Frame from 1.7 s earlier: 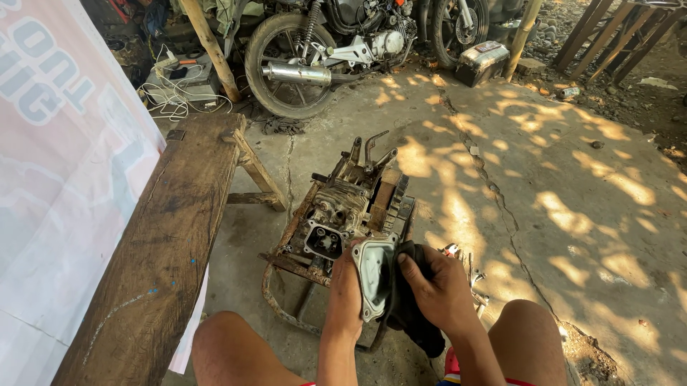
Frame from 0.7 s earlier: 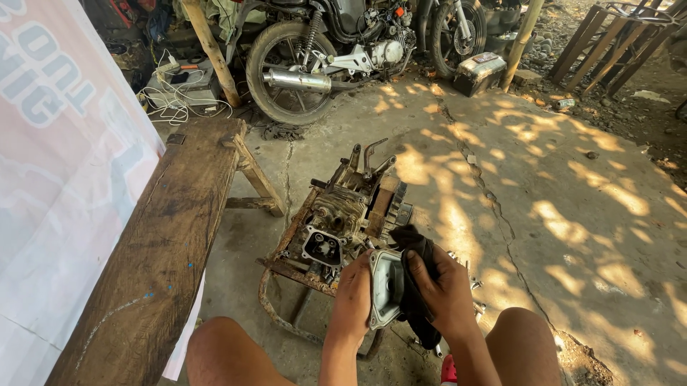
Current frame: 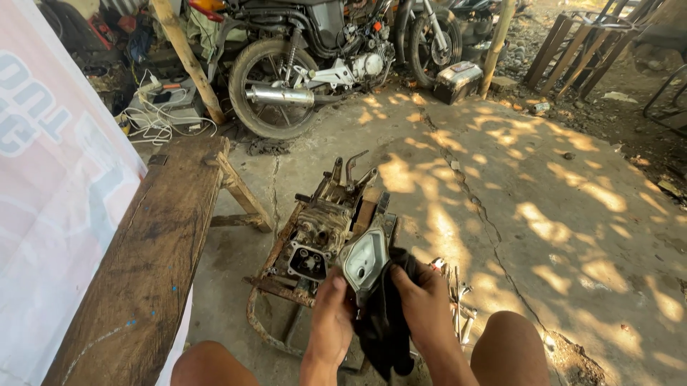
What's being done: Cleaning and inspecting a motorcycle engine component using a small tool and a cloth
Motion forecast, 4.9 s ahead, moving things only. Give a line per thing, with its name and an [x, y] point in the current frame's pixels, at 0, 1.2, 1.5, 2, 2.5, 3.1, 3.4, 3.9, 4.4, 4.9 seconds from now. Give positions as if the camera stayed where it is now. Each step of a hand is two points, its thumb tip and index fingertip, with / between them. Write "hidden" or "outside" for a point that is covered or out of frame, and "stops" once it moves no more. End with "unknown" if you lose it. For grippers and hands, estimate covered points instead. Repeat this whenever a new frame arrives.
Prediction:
silver metal valve cover: [364, 263] [352, 280] [348, 283] [347, 280] [344, 268] [356, 276] [343, 266] [357, 278] [360, 278] [351, 276]
black cloth: [384, 313] [381, 314] [383, 297] [389, 313] [383, 328] [394, 316] [381, 323] [386, 298] [388, 305] [402, 291]
left hand: [344, 286]/[358, 252] [340, 276]/[340, 247] [327, 269]/[338, 255] [340, 276]/[334, 247] [373, 293]/[325, 242] [349, 290]/[338, 247] [341, 285]/[343, 254] [337, 282]/[350, 272] [335, 280]/[351, 267] [322, 277]/[347, 258]
right hand: [394, 271]/[386, 271] [382, 274]/[374, 279] [382, 286]/[377, 287] [384, 277]/[377, 290] [379, 279]/[371, 291] [394, 272]/[383, 285] [375, 285]/[367, 295] [385, 279]/[383, 286] [386, 284]/[383, 292] [427, 259]/[410, 274]

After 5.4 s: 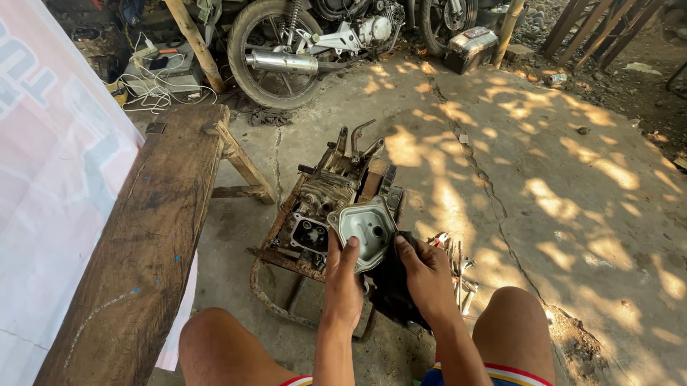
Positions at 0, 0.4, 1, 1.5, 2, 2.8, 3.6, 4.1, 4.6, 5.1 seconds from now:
silver metal valve cover: [365, 233] [381, 250] [378, 258] [368, 261] [360, 233] [369, 243] [393, 254] [388, 234] [362, 240] [373, 247]
black cloth: [394, 282] [406, 272] [398, 281] [403, 288] [391, 285] [395, 277] [417, 267] [414, 277] [387, 287] [395, 284]
left hand: [351, 243]/[354, 216] [361, 241]/[374, 224] [377, 247]/[380, 229] [346, 243]/[369, 237] [331, 249]/[349, 219] [380, 247]/[380, 229] [396, 244]/[398, 241] [370, 246]/[377, 219] [356, 243]/[349, 220] [379, 241]/[383, 230]
right hand: [402, 242]/[392, 261] [404, 240]/[395, 248] [397, 256]/[396, 261] [415, 237]/[405, 244] [399, 244]/[388, 256] [396, 250]/[395, 248] [419, 241]/[418, 249] [417, 237]/[410, 256] [385, 259]/[384, 272] [391, 252]/[391, 259]

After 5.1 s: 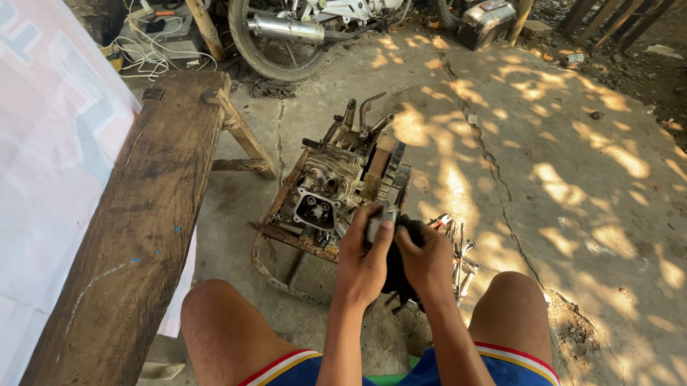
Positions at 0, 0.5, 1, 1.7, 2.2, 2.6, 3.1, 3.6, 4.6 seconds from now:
silver metal valve cover: [381, 224] [362, 225] [328, 237] [366, 256] [372, 254] [374, 258] [371, 219] [381, 224] [395, 225]
black cloth: [400, 263] [397, 260] [438, 318] [393, 258] [399, 268] [402, 271] [407, 251] [401, 259] [411, 246]
left hand: [388, 218]/[392, 207] [343, 225]/[344, 200] [275, 223]/[311, 208] [342, 215]/[373, 220] [349, 214]/[378, 223] [354, 215]/[386, 226] [369, 223]/[362, 196] [399, 254]/[391, 204] [418, 237]/[398, 194]
right hand: [398, 230]/[397, 238] [417, 221]/[408, 228] [424, 284]/[418, 281] [387, 249]/[388, 245] [404, 253]/[408, 257] [401, 246]/[410, 252] [422, 214]/[417, 216] [395, 232]/[398, 242] [396, 237]/[397, 230]

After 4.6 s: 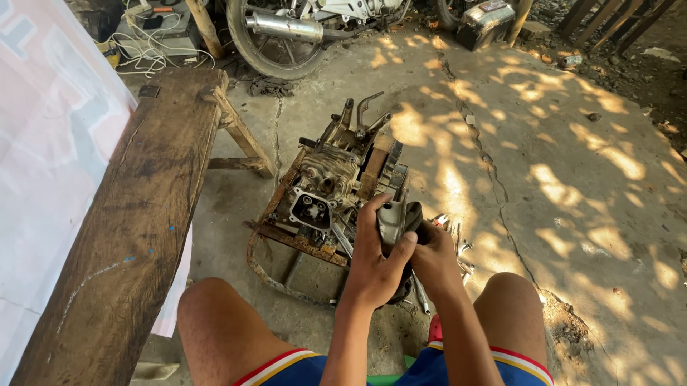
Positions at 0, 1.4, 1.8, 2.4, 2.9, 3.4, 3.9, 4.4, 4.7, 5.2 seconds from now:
silver metal valve cover: [392, 225] [388, 231] [385, 215] [367, 250] [374, 237] [389, 242] [352, 224] [384, 235] [387, 232] [352, 234]
black cloth: [408, 247] [404, 265] [396, 275] [390, 257] [391, 252] [402, 275] [406, 243] [398, 256] [401, 270] [398, 240]
left hand: [414, 237]/[395, 194] [375, 219]/[401, 230] [376, 213]/[376, 193] [339, 218]/[379, 214] [360, 213]/[387, 206] [373, 216]/[398, 212] [322, 216]/[351, 225] [372, 222]/[385, 220] [378, 223]/[387, 201] [329, 225]/[348, 212]
right hand: [392, 237]/[394, 230] [409, 229]/[395, 239] [413, 230]/[400, 243] [389, 247]/[385, 248] [388, 254]/[389, 256] [404, 235]/[407, 262] [415, 239]/[408, 233] [399, 251]/[397, 247] [409, 235]/[410, 261] [421, 217]/[405, 231]

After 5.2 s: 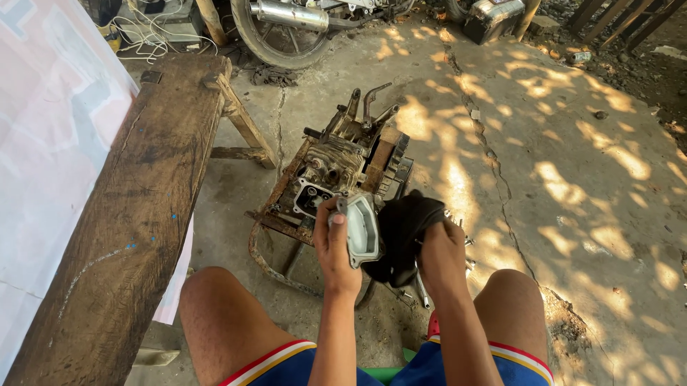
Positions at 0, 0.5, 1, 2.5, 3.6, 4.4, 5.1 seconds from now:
silver metal valve cover: [360, 228] [369, 236] [377, 229] [386, 229] [379, 233] [390, 224] [382, 231]
black cloth: [405, 236] [392, 260] [389, 274] [399, 259] [402, 240] [404, 240] [414, 241]
left hand: [337, 218]/[355, 206] [375, 224]/[381, 211] [364, 210]/[382, 203] [372, 216]/[395, 237] [362, 209]/[386, 244] [378, 210]/[401, 226] [354, 212]/[385, 233]
right hand: [429, 213]/[411, 226] [381, 250]/[387, 251] [406, 226]/[395, 251] [408, 233]/[402, 246] [402, 229]/[399, 236] [393, 221]/[394, 220] [426, 211]/[409, 224]

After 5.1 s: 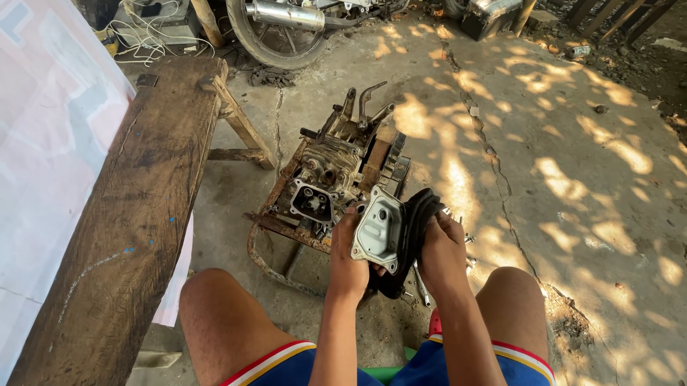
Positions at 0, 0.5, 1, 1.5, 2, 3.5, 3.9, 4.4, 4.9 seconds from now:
silver metal valve cover: [378, 228] [372, 228] [376, 232] [373, 230] [366, 235] [376, 235] [375, 244] [378, 252] [376, 251]
black cloth: [410, 238] [407, 242] [403, 233] [403, 223] [393, 243] [399, 243] [395, 273] [403, 254] [402, 272]
left hand: [349, 210]/[381, 231] [345, 209]/[378, 235] [356, 209]/[385, 212] [356, 223]/[370, 215] [346, 208]/[380, 236] [358, 210]/[373, 199] [368, 218]/[389, 215] [367, 215]/[386, 233] [362, 218]/[379, 243]
right hand: [422, 208]/[405, 221] [422, 208]/[413, 209] [408, 216]/[400, 216] [399, 212]/[397, 214] [398, 227]/[395, 236] [407, 213]/[392, 222] [401, 229]/[399, 247] [408, 232]/[403, 240] [407, 225]/[401, 246]

